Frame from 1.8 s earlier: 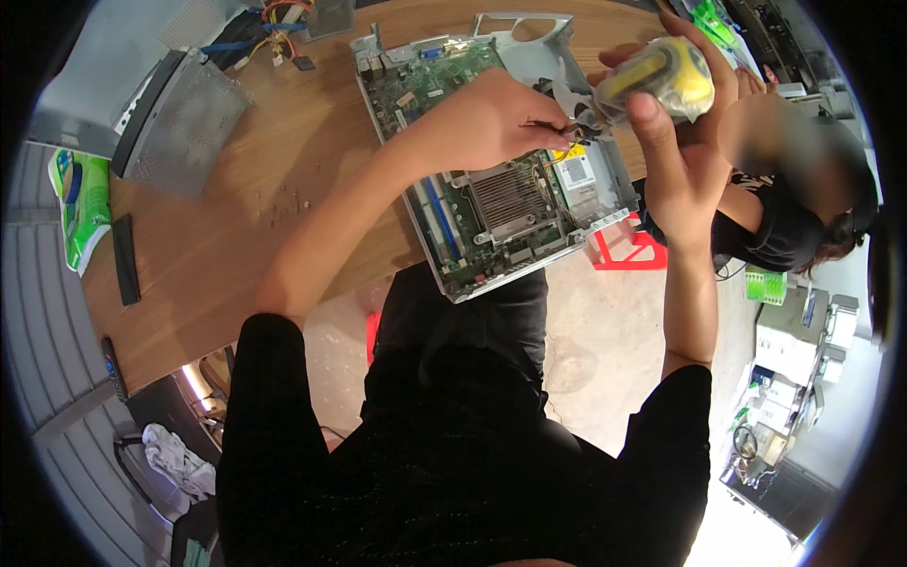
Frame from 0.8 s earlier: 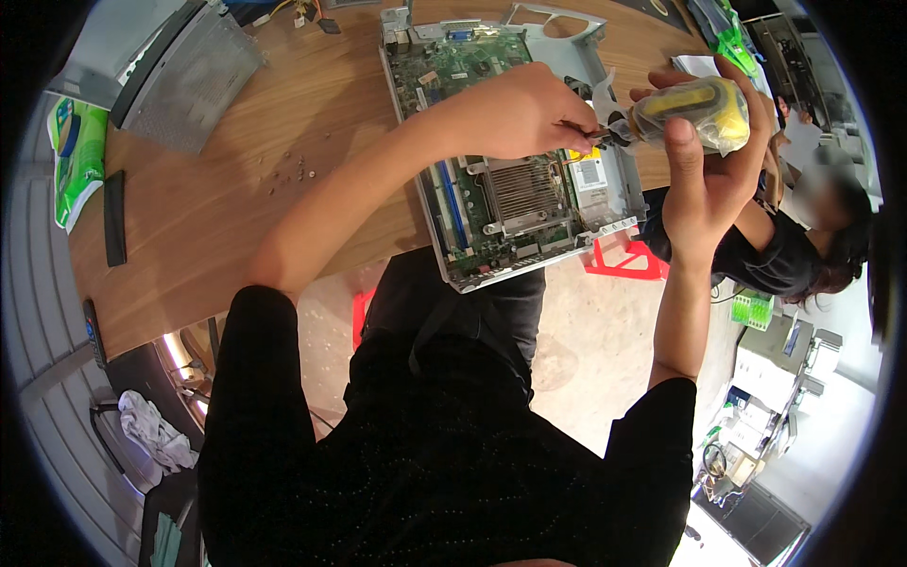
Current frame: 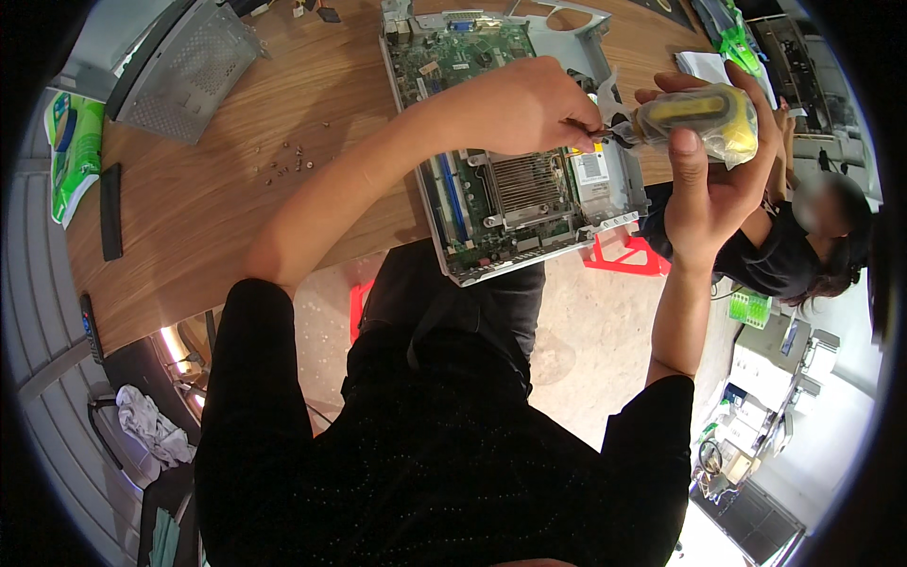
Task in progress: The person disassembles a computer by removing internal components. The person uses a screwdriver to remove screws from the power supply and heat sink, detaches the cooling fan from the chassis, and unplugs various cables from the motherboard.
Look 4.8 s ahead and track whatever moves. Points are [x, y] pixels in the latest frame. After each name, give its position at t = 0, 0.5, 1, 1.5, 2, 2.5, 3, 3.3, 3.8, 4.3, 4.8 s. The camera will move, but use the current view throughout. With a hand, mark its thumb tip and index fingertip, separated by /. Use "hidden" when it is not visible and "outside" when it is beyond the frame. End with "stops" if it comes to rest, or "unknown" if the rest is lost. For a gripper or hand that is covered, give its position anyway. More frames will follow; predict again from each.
yellow and black screwdriver wrapped in plastic: [667, 119] [652, 122] [657, 97] [666, 112] [664, 106] [664, 109] [662, 113] [665, 108] [672, 134] [673, 123] [663, 115]
left hand: [590, 148]/[584, 135] [592, 147]/[595, 137] [580, 137]/[585, 128] [581, 157]/[596, 132] [585, 155]/[584, 136] [588, 160]/[583, 141] [596, 141]/[611, 114] [601, 152]/[616, 120] [587, 151]/[612, 122] [597, 145]/[601, 124] [585, 152]/[594, 128]
right hand: [669, 126]/[729, 67] [669, 92]/[734, 72] [659, 75]/[712, 33] [687, 108]/[742, 47] [674, 127]/[704, 34] [687, 141]/[703, 35] [675, 134]/[729, 55] [718, 156]/[764, 65] [721, 166]/[766, 68] [709, 139]/[749, 64] [721, 146]/[723, 65]

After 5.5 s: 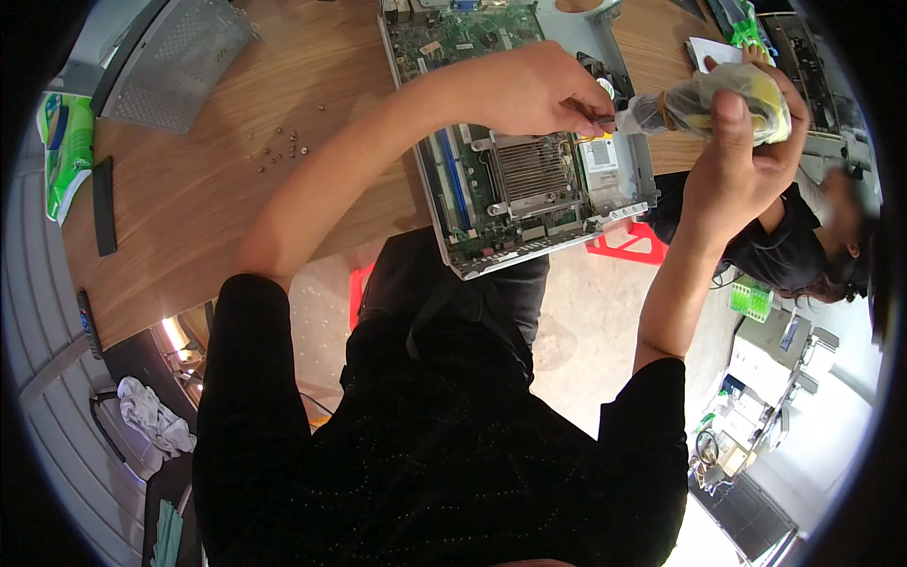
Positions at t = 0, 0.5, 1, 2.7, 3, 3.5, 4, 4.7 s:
left hand: [595, 135]/[599, 123] [591, 138]/[592, 120] [597, 146]/[608, 124] [540, 129]/[545, 117] stops
right hand: [737, 103]/[761, 51] [779, 134]/[779, 53] [781, 139]/[758, 52] [720, 89]/[726, 58] [741, 102]/[736, 64] [741, 107]/[740, 51] [761, 130]/[734, 65] [741, 133]/[737, 61]

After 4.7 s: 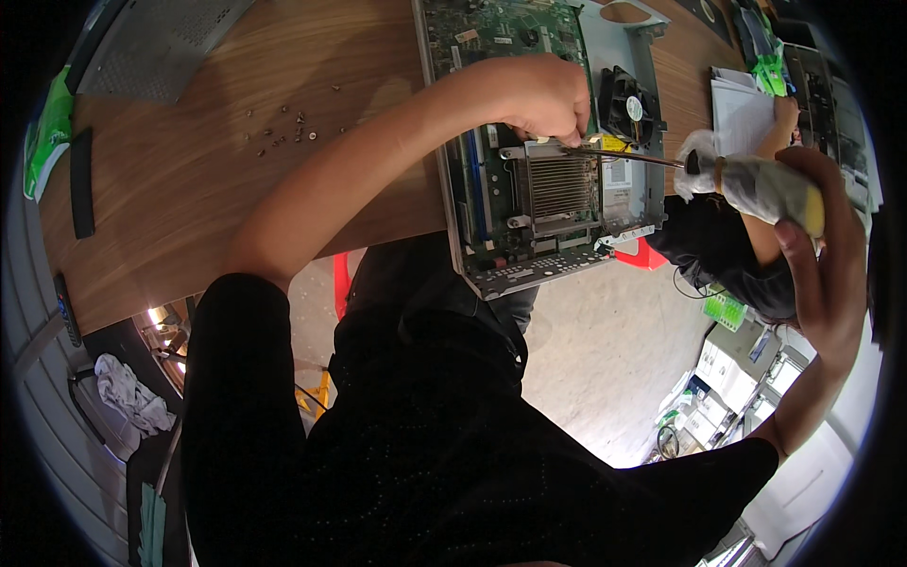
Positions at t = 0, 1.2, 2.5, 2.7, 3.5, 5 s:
yellow and black screwdriver wrapped in plastic: [724, 176] [729, 166] [731, 175] [732, 175] [730, 176] [730, 158]
left hand: [571, 144]/[573, 130] [643, 166]/[644, 154] [637, 165]/[634, 156] [633, 171]/[627, 162] [634, 167]/[625, 157] [633, 155]/[628, 145]
right hand: [780, 226]/[788, 143] [806, 205]/[806, 142] [784, 210]/[794, 152] [779, 211]/[789, 156] [770, 207]/[780, 156] [780, 152]/[772, 123]

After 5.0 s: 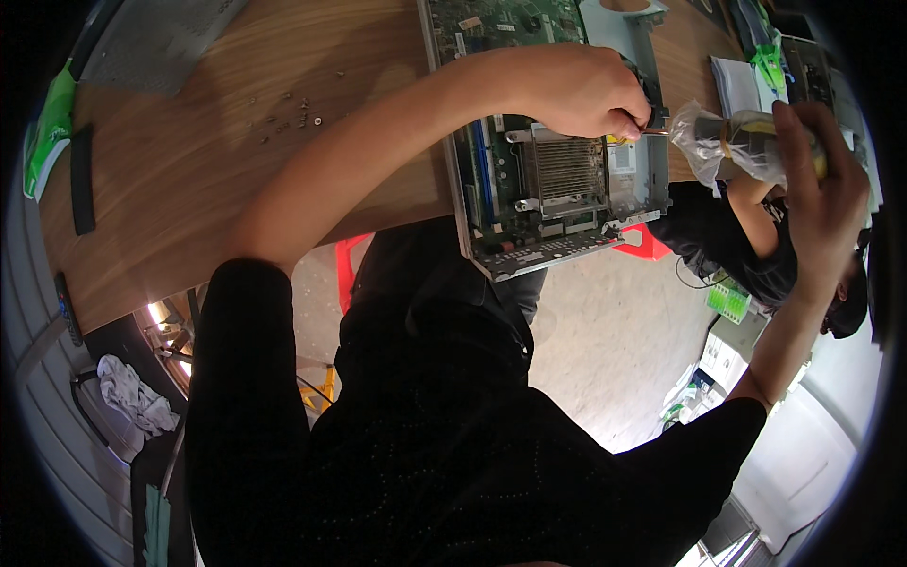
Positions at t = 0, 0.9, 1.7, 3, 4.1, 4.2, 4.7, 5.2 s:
yellow and black screwdriver wrapped in plastic: [733, 139] [721, 149] [791, 203] [691, 274] [686, 272] [691, 274] [690, 274] [683, 289]
left hand: [637, 138]/[632, 128] [628, 148]/[627, 135] [668, 194]/[668, 172] [572, 226]/[558, 200] [590, 243]/[591, 225] [580, 240]/[574, 225] [581, 237]/[570, 225] [575, 239]/[566, 236]
right hand: [782, 132]/[773, 105] [771, 198]/[780, 120] [830, 226]/[843, 177] [722, 321]/[786, 245] [717, 401]/[777, 264] [700, 389]/[771, 263] [703, 416]/[779, 262] [683, 391]/[752, 293]

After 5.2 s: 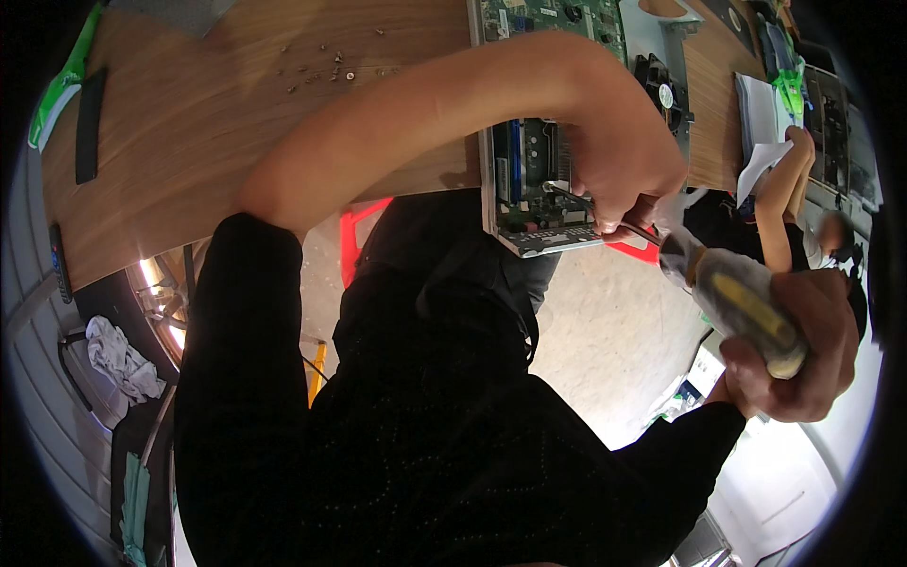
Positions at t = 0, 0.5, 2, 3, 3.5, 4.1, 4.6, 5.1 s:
yellow and black screwdriver wrapped in plastic: [714, 281] [717, 272] [681, 211] [789, 313] [496, 270] [503, 259] stops
black cooling fan: [660, 91] [660, 91] [660, 91] [660, 91] [655, 93] [697, 133] [606, 149] [606, 153]
left hand: [606, 224]/[597, 221] [602, 219]/[596, 222] [622, 226]/[631, 190] [622, 199]/[650, 157] [640, 98]/[676, 59] [661, 145]/[736, 116] [567, 183]/[633, 126] [565, 182]/[634, 128]
right hand: [712, 380]/[782, 287] [702, 384]/[795, 263] [659, 278]/[776, 206] [758, 369]/[806, 274] [478, 275]/[493, 259] [486, 259]/[501, 244] stops

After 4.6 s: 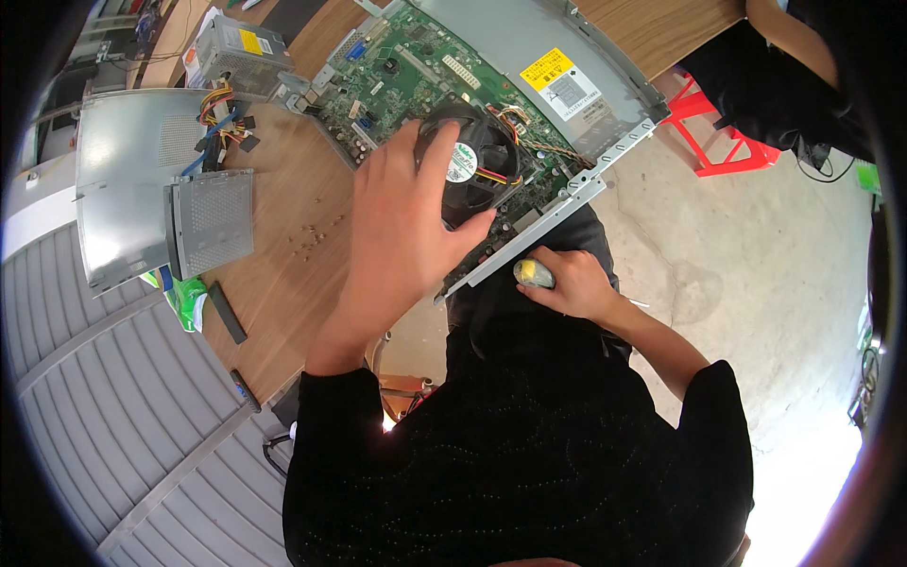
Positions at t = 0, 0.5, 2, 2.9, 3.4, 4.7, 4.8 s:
black cooling fan: [469, 160] [476, 162] [491, 167] [512, 228] [501, 187] [525, 140] [525, 140]
left hand: [473, 211]/[457, 125] [471, 212]/[461, 125] [512, 184]/[465, 96] [445, 190]/[440, 155] [513, 223]/[456, 106] [327, 242]/[315, 235] [340, 228]/[327, 219]
right hand: [524, 288]/[534, 266] [525, 288]/[535, 265] [529, 293]/[528, 260] [557, 311]/[550, 294] [540, 296]/[533, 275] [533, 275]/[518, 251] [532, 275]/[518, 253]

